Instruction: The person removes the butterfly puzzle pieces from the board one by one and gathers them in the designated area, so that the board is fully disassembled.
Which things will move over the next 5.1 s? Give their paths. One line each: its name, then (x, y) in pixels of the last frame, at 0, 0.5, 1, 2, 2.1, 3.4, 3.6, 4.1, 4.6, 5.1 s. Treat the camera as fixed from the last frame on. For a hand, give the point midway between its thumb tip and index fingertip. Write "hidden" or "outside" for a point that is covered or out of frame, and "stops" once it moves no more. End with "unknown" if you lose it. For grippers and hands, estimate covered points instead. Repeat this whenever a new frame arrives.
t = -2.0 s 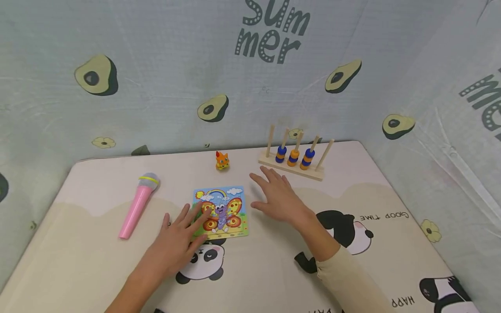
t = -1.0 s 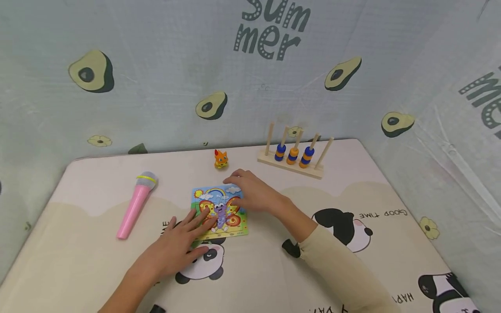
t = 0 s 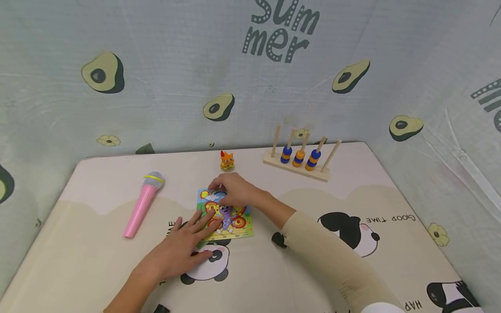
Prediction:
puzzle piece with sun: (209, 197) (209, 198) (210, 197) (209, 197) (209, 196) (234, 190) (241, 190) (257, 189) (260, 191) (260, 191)
right hand: (210, 198) (207, 199) (206, 199) (205, 200) (205, 200) (231, 191) (238, 190) (254, 188) (259, 190) (260, 191)

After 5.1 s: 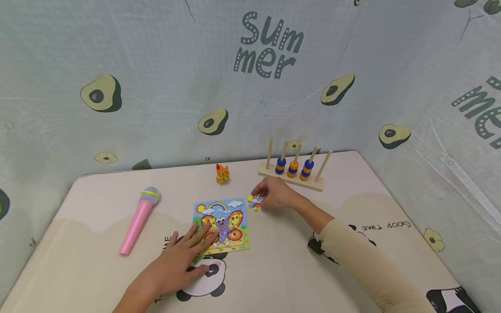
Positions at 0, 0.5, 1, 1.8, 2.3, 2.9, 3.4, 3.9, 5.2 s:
right hand: (255, 201) (254, 201) (254, 202) (241, 201) (223, 207) (212, 211) stops

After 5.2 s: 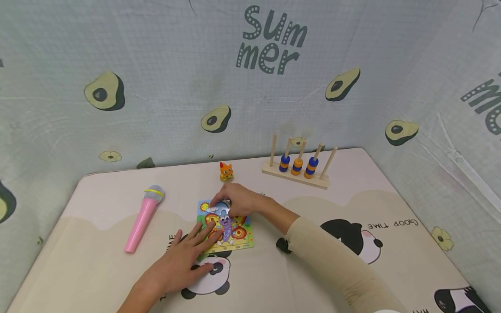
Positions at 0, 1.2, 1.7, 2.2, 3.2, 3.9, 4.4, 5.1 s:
puzzle piece with rainbow: (222, 207) (226, 206) (237, 203) (251, 198) (267, 193) (273, 192) (276, 195) (278, 197)
right hand: (216, 211) (220, 212) (232, 207) (247, 200) (264, 195) (270, 194) (275, 196) (278, 198)

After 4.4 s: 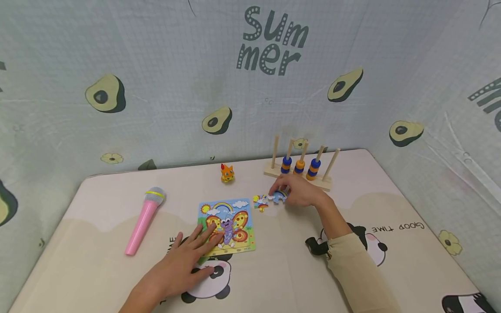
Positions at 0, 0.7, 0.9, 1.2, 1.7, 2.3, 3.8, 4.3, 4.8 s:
right hand: (276, 197) (279, 199) (279, 199) (280, 200) (280, 200) (280, 200) (235, 213) stops

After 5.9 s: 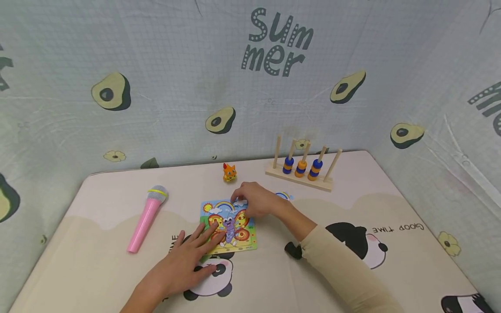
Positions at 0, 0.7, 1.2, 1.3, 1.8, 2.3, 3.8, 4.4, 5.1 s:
puzzle piece with cloud and wing tip: (241, 205) (247, 203) (260, 201) (263, 199) (276, 197) (287, 196) (300, 196) stops
right hand: (234, 209) (240, 205) (256, 200) (258, 199) (271, 196) (284, 195) (297, 196) stops

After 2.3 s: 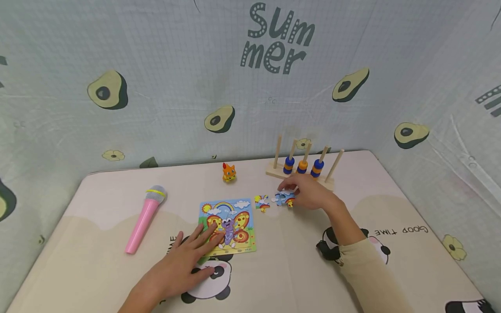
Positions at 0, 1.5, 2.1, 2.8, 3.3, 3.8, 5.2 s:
puzzle piece with cloud and wing tip: (287, 197) (301, 197) stops
right hand: (284, 196) (298, 197) (298, 197) (295, 196) (270, 197) (244, 206) (208, 225)

